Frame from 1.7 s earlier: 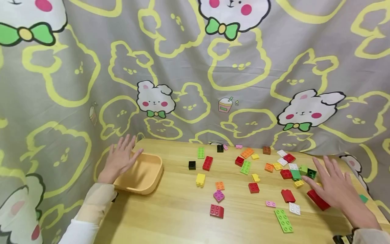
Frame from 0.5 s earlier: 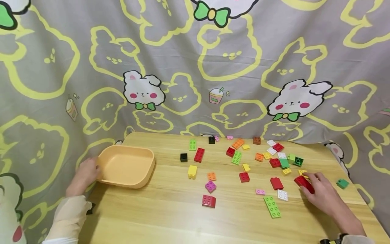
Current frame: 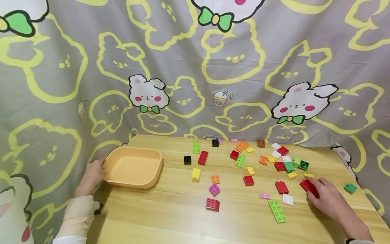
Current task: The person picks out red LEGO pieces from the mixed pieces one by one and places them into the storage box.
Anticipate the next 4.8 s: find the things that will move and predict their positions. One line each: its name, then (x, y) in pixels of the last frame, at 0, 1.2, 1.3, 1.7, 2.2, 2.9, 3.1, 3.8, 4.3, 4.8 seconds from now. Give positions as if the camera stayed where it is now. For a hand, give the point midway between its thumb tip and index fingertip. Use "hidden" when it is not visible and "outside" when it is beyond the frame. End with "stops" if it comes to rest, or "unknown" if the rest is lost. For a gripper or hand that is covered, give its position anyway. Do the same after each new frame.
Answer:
orange plastic storage box: (132, 167) (161, 157) (162, 156) (167, 155) stops
long red brick: (310, 188) (294, 174) (291, 173) (275, 164) (251, 149) (209, 140) (201, 140) (178, 147) (172, 153) (172, 160)
square black brick: (188, 160) (191, 160) (192, 159) (196, 159) stops
left hand: (101, 166) (132, 154) (134, 154) (138, 153) (140, 152) (140, 152) (140, 152) (141, 153) (143, 156) (143, 157)
right hand: (310, 187) (291, 174) (289, 173) (273, 163) (249, 149) (205, 140) (196, 140) (176, 149) (170, 156) (170, 162)

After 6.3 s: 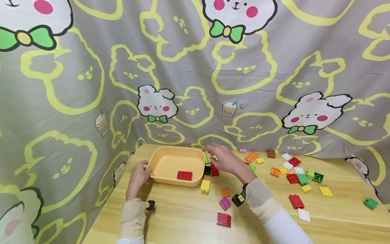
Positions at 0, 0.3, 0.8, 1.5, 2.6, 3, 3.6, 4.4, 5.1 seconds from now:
long red brick: (215, 170) (215, 170) (215, 168) (214, 166) (212, 161) (197, 159) (181, 162) (163, 167) (162, 172)
right hand: (207, 156) (214, 162) (214, 168) (211, 170) (209, 162) (194, 160) (178, 163) (162, 172) (160, 174)

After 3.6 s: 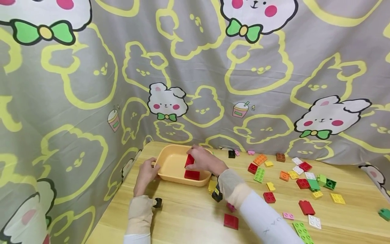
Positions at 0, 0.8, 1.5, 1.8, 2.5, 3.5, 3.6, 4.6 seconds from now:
long red brick: (190, 161) (171, 166) stops
right hand: (186, 162) (170, 170) (168, 172) (170, 165) (197, 174) (227, 218) (227, 221) (227, 226)

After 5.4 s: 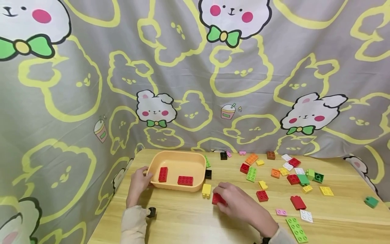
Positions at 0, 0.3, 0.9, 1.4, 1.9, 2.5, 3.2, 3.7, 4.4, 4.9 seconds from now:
red curved brick: (218, 199) (209, 190) (182, 172) (171, 172) (170, 177) (170, 179) stops
right hand: (216, 202) (206, 191) (179, 173) (170, 176) (170, 180) (170, 178) (181, 171) (208, 180) (260, 181) (296, 189)

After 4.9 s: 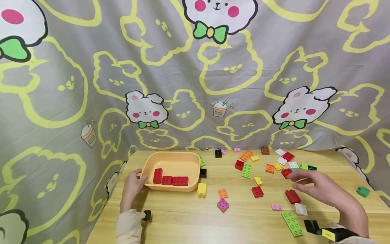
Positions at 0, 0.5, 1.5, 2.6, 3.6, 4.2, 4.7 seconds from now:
tall red brick: (293, 197) (293, 197) (288, 192) (237, 172) (190, 166) (185, 168) (185, 175)
right hand: (290, 183) (293, 191) (288, 192) (234, 176) (190, 170) (187, 172) (186, 173)

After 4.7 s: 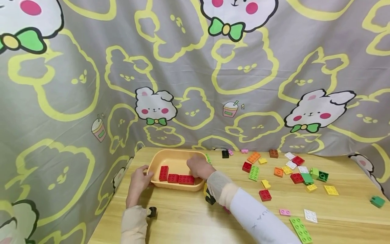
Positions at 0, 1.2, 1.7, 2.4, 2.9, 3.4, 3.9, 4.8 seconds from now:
square red brick: (265, 195) (265, 195) (265, 195) (265, 195) (267, 195) (266, 195) (265, 194) (264, 187)
right hand: (193, 172) (195, 169) (227, 181) (257, 188) (262, 195) (262, 199) (263, 200) (260, 190)

